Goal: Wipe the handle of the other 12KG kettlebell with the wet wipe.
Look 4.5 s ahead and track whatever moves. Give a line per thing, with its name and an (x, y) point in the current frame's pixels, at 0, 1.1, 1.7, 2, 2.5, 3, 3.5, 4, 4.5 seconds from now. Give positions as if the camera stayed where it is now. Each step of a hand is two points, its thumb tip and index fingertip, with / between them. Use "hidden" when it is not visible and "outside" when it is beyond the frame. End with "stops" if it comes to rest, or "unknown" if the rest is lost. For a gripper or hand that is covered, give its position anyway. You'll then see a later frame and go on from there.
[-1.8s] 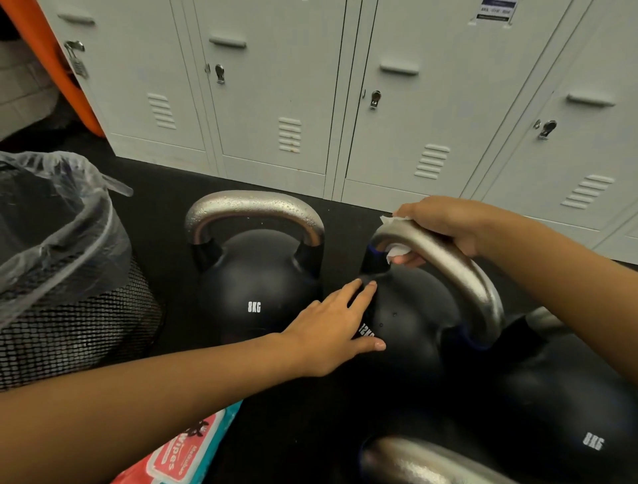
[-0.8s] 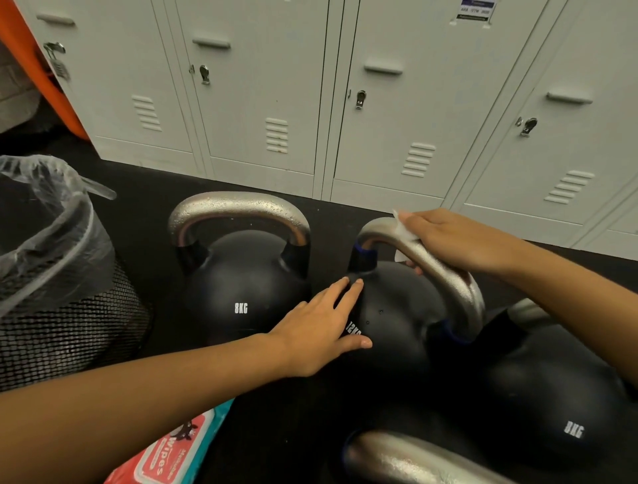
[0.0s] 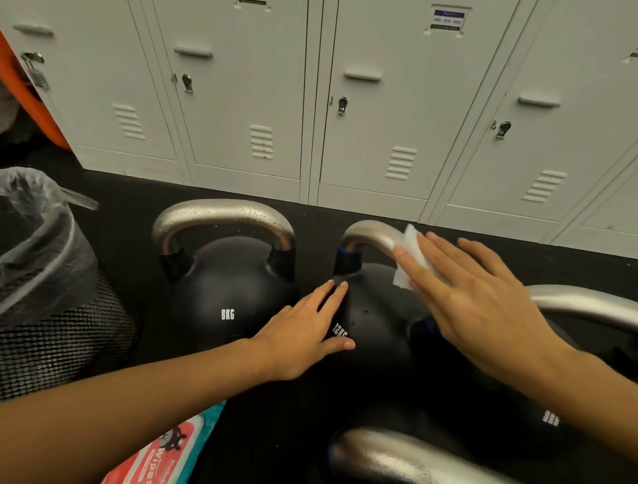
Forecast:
white wet wipe: (409, 255) (382, 255) (379, 253) (428, 273) (455, 304) (454, 316) (454, 307) (415, 256) (412, 247)
left hand: (354, 341)/(348, 279) (352, 341)/(348, 279) (352, 341)/(348, 279) (353, 341)/(347, 279) (354, 341)/(349, 277) (408, 323)/(417, 254) (418, 318)/(415, 252) (384, 282)/(368, 223) (425, 207)/(435, 184)
right hand: (424, 290)/(408, 248) (380, 210)/(382, 253) (377, 211)/(377, 242) (438, 253)/(416, 287) (462, 298)/(427, 299) (450, 325)/(454, 278) (443, 326)/(448, 280) (421, 276)/(417, 230) (382, 249)/(401, 214)

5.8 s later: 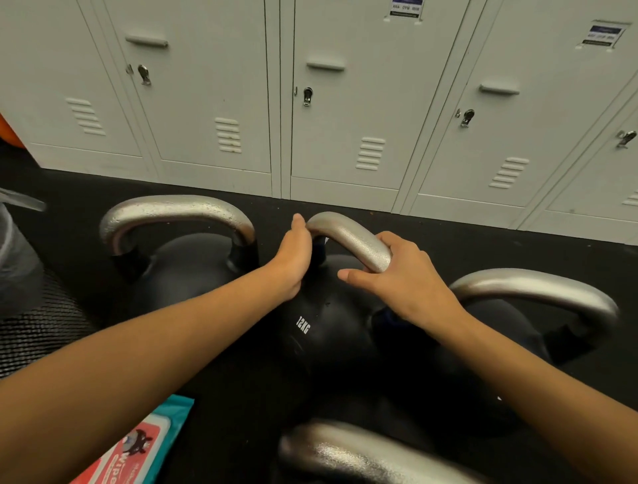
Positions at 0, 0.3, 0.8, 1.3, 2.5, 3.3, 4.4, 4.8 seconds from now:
white wet wipe: hidden hidden hidden hidden (308, 266) (367, 242) (404, 326) (408, 318)
left hand: (297, 215)/(313, 228) (299, 228)/(311, 238) (304, 213)/(309, 220) (313, 192)/(316, 207) (262, 288)/(276, 275) (319, 221)/(318, 191) (330, 223)/(333, 196) (326, 221)/(328, 194)
right hand: (338, 270)/(359, 248) (341, 270)/(359, 247) (338, 263)/(357, 247) (335, 266)/(354, 253) (296, 253)/(298, 245) (368, 250)/(361, 223) (396, 344)/(416, 295) (404, 336)/(419, 287)

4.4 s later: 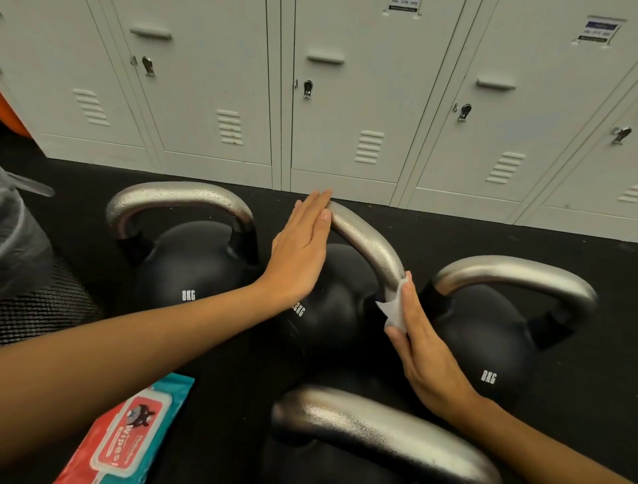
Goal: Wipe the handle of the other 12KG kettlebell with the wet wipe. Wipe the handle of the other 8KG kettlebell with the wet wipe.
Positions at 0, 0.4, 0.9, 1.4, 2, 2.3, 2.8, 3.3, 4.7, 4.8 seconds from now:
white wet wipe: (393, 307) (396, 301) (370, 243) (299, 203) (388, 247) (400, 309) (364, 229) (297, 215) (246, 227) (247, 225)
left hand: (324, 210)/(329, 185) (321, 208)/(323, 182) (282, 223)/(283, 202) (277, 234)/(280, 218) (286, 251)/(287, 236) (305, 262)/(302, 241) (292, 249)/(292, 221) (191, 197)/(196, 169) (99, 229)/(118, 226) (105, 232)/(117, 226)
right hand: (385, 326)/(403, 278) (393, 318)/(407, 271) (367, 270)/(354, 229) (305, 201)/(312, 216) (387, 259)/(373, 233) (384, 314)/(409, 271) (358, 245)/(353, 207) (311, 217)/(302, 215) (255, 217)/(241, 208) (252, 217)/(243, 206)

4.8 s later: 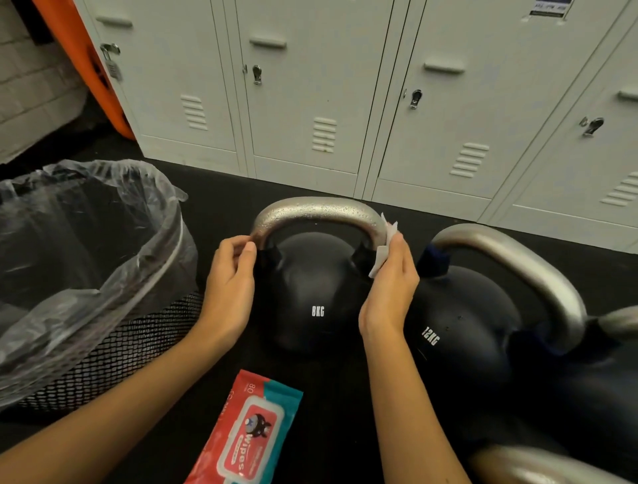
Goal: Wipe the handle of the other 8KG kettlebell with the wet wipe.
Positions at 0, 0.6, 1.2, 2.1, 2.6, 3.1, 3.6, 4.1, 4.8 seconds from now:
white wet wipe: (384, 244) (367, 232) (376, 247) (371, 243) (351, 220) (360, 211) (360, 230) (357, 240) (367, 226)
left hand: (248, 243)/(255, 236) (247, 242)/(255, 238) (243, 241)/(258, 240) (246, 245)/(256, 240) (246, 245)/(257, 238) (252, 225)/(258, 215) (249, 223)/(264, 218) stops
right hand: (391, 236)/(379, 223) (386, 220)/(363, 223) (385, 243)/(390, 228) (369, 250)/(394, 228) (357, 225)/(364, 199) (381, 204)/(362, 218) (385, 221)/(369, 225) (379, 229)/(361, 231) (356, 207)/(354, 221)

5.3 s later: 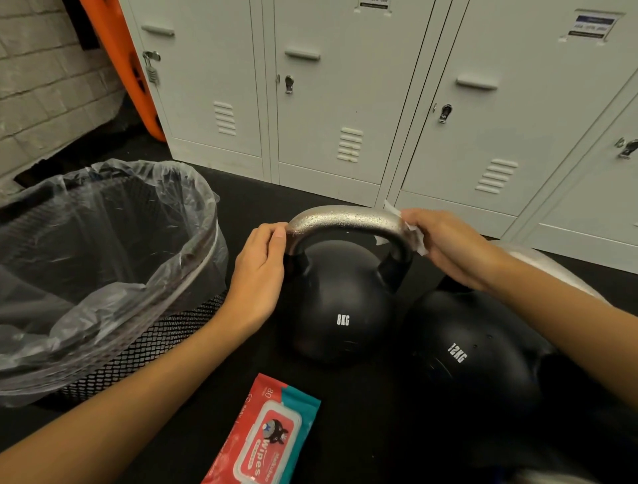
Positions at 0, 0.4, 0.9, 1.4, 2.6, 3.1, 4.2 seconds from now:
white wet wipe: (407, 230) (413, 248) (400, 243) (408, 232) (396, 226) (377, 222) (376, 231)
left hand: (277, 227)/(294, 225) (280, 227)/(294, 225) (298, 255)/(288, 217) stops
right hand: (399, 221)/(383, 235) (419, 236)/(399, 230) (403, 255)/(405, 219) (413, 227)/(396, 223) (396, 218)/(384, 205) (384, 231)/(375, 208) (414, 235)/(378, 234)

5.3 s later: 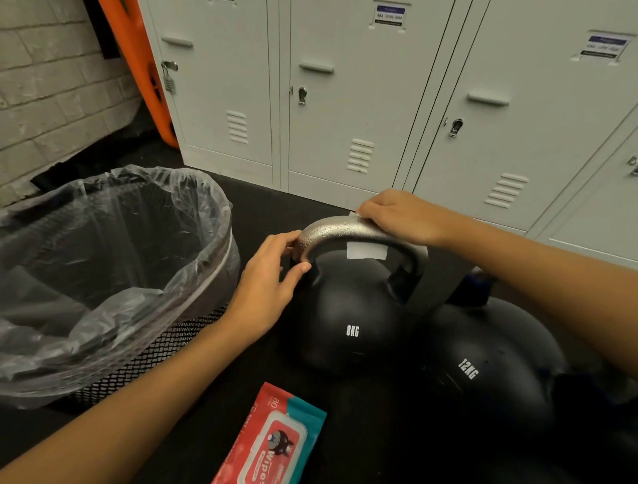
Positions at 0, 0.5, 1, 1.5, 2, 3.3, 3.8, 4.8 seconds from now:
white wet wipe: (366, 247) (367, 250) (368, 248) (369, 220) (366, 228) hidden (340, 223) (318, 241)
left hand: (306, 264)/(303, 231) (306, 265)/(303, 231) (306, 264)/(303, 230) (306, 264)/(304, 230) (306, 264)/(303, 230) (346, 210)/(353, 213) (326, 217)/(329, 223) (312, 249)/(306, 210)
right hand: (358, 207)/(375, 228) (353, 200)/(362, 231) (362, 198)/(365, 224) (379, 213)/(363, 208) (376, 231)/(360, 209) (379, 213)/(363, 216) (379, 219)/(364, 214) (380, 221)/(364, 213)

